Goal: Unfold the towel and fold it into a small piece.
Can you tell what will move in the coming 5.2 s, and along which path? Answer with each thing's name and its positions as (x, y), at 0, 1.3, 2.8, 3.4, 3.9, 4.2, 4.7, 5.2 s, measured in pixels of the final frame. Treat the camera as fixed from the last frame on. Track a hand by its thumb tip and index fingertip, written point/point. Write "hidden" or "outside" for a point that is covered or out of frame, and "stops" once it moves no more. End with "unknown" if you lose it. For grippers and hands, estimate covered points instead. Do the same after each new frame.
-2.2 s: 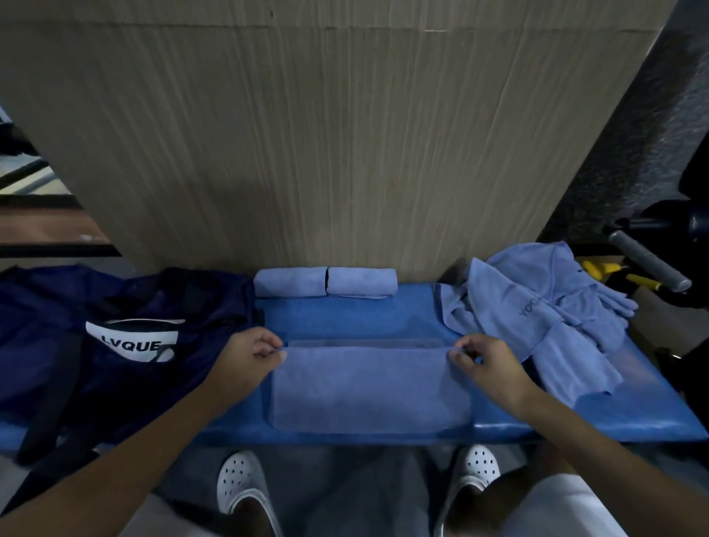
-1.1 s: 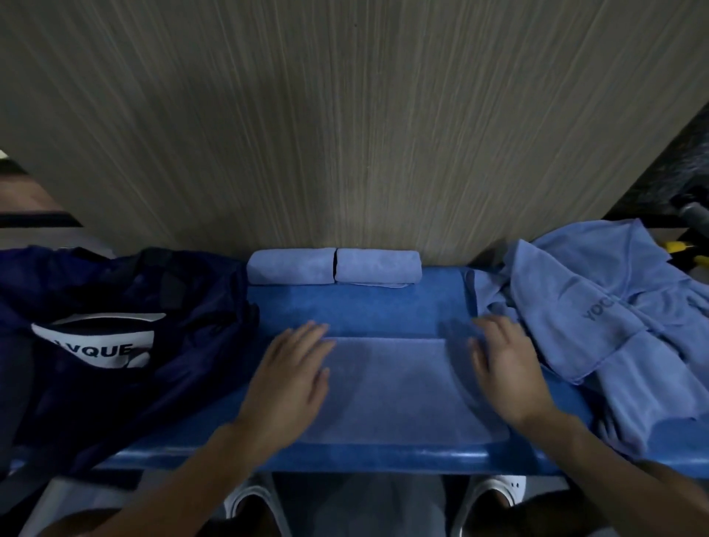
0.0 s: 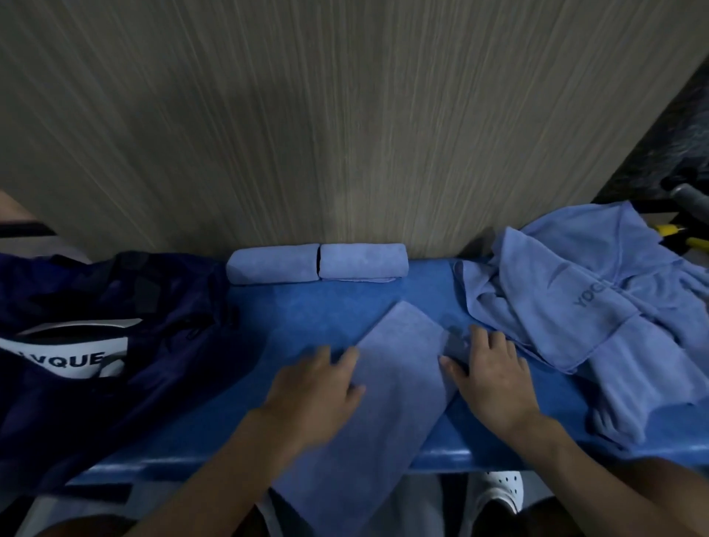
blue microfiber towel: (374, 415) (362, 381) (360, 407) (360, 400) (369, 384) (367, 388) (372, 360) (369, 372)
left hand: (361, 377)/(353, 353) (356, 322)/(357, 317) (322, 356)/(331, 356) (344, 346)/(332, 331) (347, 362)/(355, 323) (346, 352)/(354, 339) (348, 347)/(341, 314) (351, 364)/(362, 353)
right hand: (444, 358)/(471, 332) (403, 331)/(406, 319) (423, 368)/(409, 369) (402, 361)/(410, 348) (404, 372)/(414, 346) (401, 348)/(422, 359) (402, 345)/(403, 321) (391, 372)/(416, 372)

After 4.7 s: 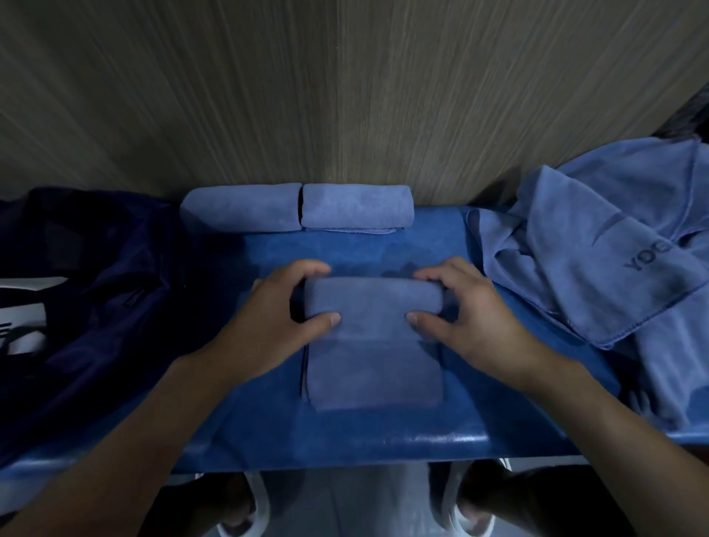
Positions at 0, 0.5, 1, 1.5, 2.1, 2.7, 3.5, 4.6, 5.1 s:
blue microfiber towel: (373, 342) (372, 360) (375, 364) (268, 262) (251, 260) (241, 256) (227, 254) stops
blue microfiber towel with lettering: (618, 266) (618, 266) (618, 266) (618, 266) (618, 266) (618, 266) (618, 266) (582, 283) (473, 328)
left hand: (340, 319)/(332, 277) (344, 342)/(358, 328) (350, 386)/(366, 329) (197, 256)/(200, 236) (220, 280)/(225, 265) (225, 294)/(218, 249) (368, 230)/(358, 210) (558, 207)/(540, 207) (461, 213)/(453, 212)
right hand: (407, 317)/(410, 287) (396, 355)/(427, 354) (401, 394)/(387, 317) (295, 272)/(317, 228) (291, 265)/(304, 226) (280, 280)/(278, 250) (424, 244)/(419, 222) (605, 258)/(643, 196) (554, 240)/(595, 260)

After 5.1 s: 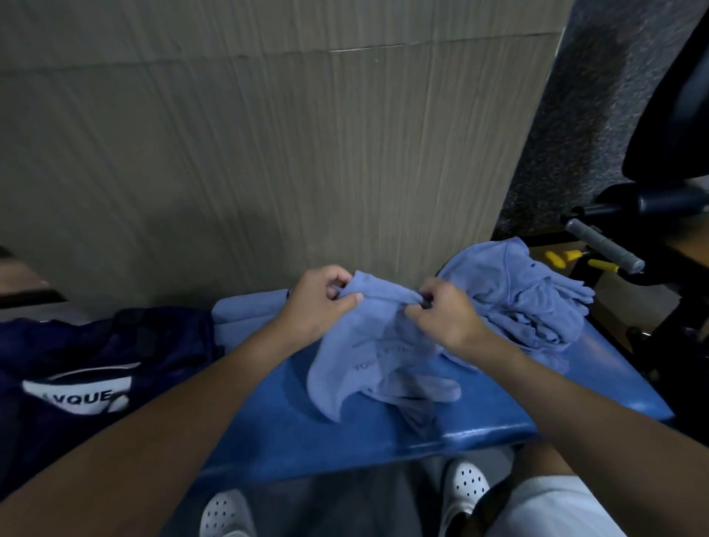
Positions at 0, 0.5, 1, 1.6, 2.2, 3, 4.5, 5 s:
blue microfiber towel with lettering: (371, 349) (378, 395) (370, 405) (349, 338) (353, 380) (338, 305) (363, 396) (372, 376)
left hand: (358, 294)/(354, 293) (323, 368)/(309, 380) (324, 362)/(323, 363) (287, 295)/(291, 289) (300, 351)/(302, 349) (216, 240)/(227, 234) (324, 388)/(290, 393) (289, 345)/(298, 333)
right hand: (409, 302)/(425, 309) (404, 328)/(410, 346) (391, 372)/(387, 379) (412, 308)/(416, 318) (365, 380)/(372, 374) (444, 219)/(460, 225) (414, 381)/(412, 387) (428, 340)/(425, 336)

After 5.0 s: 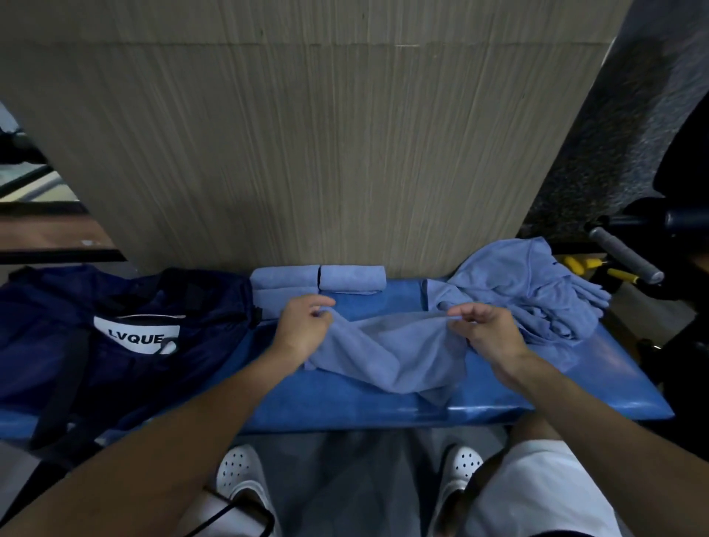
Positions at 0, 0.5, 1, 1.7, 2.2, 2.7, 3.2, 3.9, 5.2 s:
blue microfiber towel with lettering: (393, 352) (380, 288) (378, 268) (366, 278) (385, 264) (388, 295) (377, 399) (375, 388) (377, 383)
left hand: (325, 314)/(334, 305) (287, 212)/(292, 200) (275, 189)/(272, 182) (264, 196)/(259, 192) (281, 186)/(274, 189) (294, 282)/(288, 285) (300, 368)/(296, 380) (317, 351)/(311, 349) (309, 341)/(304, 342)
right hand: (450, 321)/(449, 317) (494, 237)/(497, 213) (511, 209)/(506, 194) (488, 229)/(492, 237) (498, 187)/(514, 206) (490, 279)/(498, 294) (465, 378)/(457, 384) (425, 355)/(432, 350) (427, 345)/(432, 346)

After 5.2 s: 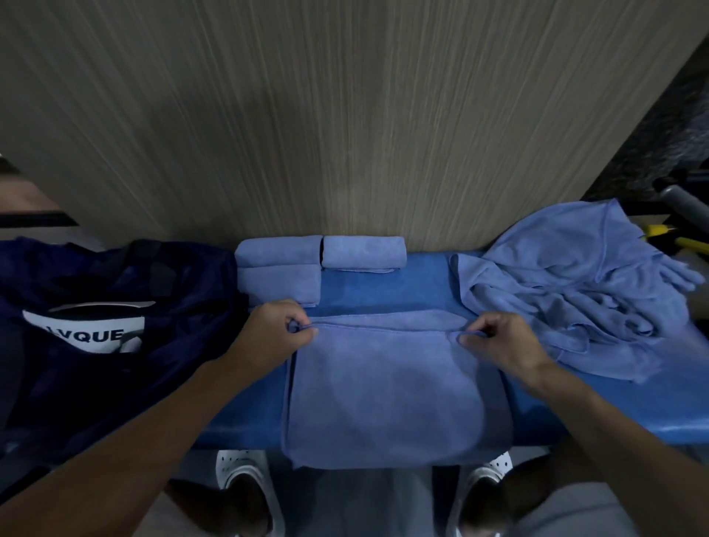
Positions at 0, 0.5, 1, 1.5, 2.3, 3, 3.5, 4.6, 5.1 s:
blue microfiber towel with lettering: (395, 387) (416, 382) (464, 322) (497, 350) (453, 307) (421, 246) (409, 423) (394, 395) (394, 394)
left hand: (308, 334)/(302, 337) (301, 297)/(297, 301) (299, 238)/(296, 229) (291, 197)/(303, 204) (259, 188)/(289, 192) (249, 180)/(247, 167) (262, 395)/(266, 391) (293, 354)/(298, 352) (360, 395)/(368, 369)
right hand: (459, 339)/(467, 342) (528, 289)/(533, 299) (644, 215)/(679, 242) outside (681, 212)/(668, 214) (622, 166)/(624, 173) (550, 390)/(555, 405) (481, 346)/(477, 349) (430, 376)/(426, 351)

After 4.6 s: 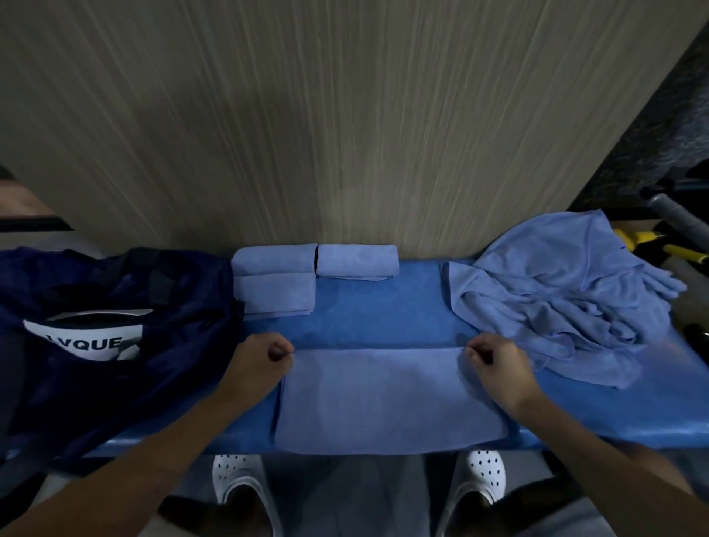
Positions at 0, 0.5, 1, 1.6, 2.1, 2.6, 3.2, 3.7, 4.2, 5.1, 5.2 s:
blue microfiber towel with lettering: (385, 400) (385, 399) (392, 396) (390, 396) (393, 394) (390, 388) (396, 377) (400, 385) (404, 397) stops
left hand: (286, 359)/(291, 358) (351, 400)/(359, 374) (350, 397)/(363, 362) (360, 383)/(375, 354) (356, 347)/(358, 322) (346, 332)/(325, 343) (352, 312)/(352, 306) (357, 319)/(360, 309) (357, 353)/(363, 347) (364, 343)/(352, 316) (364, 345)/(354, 324)
right hand: (470, 351)/(466, 354) (419, 382)/(417, 356) (434, 385)/(434, 358) (423, 403)/(440, 388) (389, 332)/(407, 320) (394, 331)/(416, 329) (408, 309)/(408, 307) (413, 314)/(417, 309) (450, 339)/(431, 334) (419, 341)/(421, 320) (418, 342)/(421, 308)

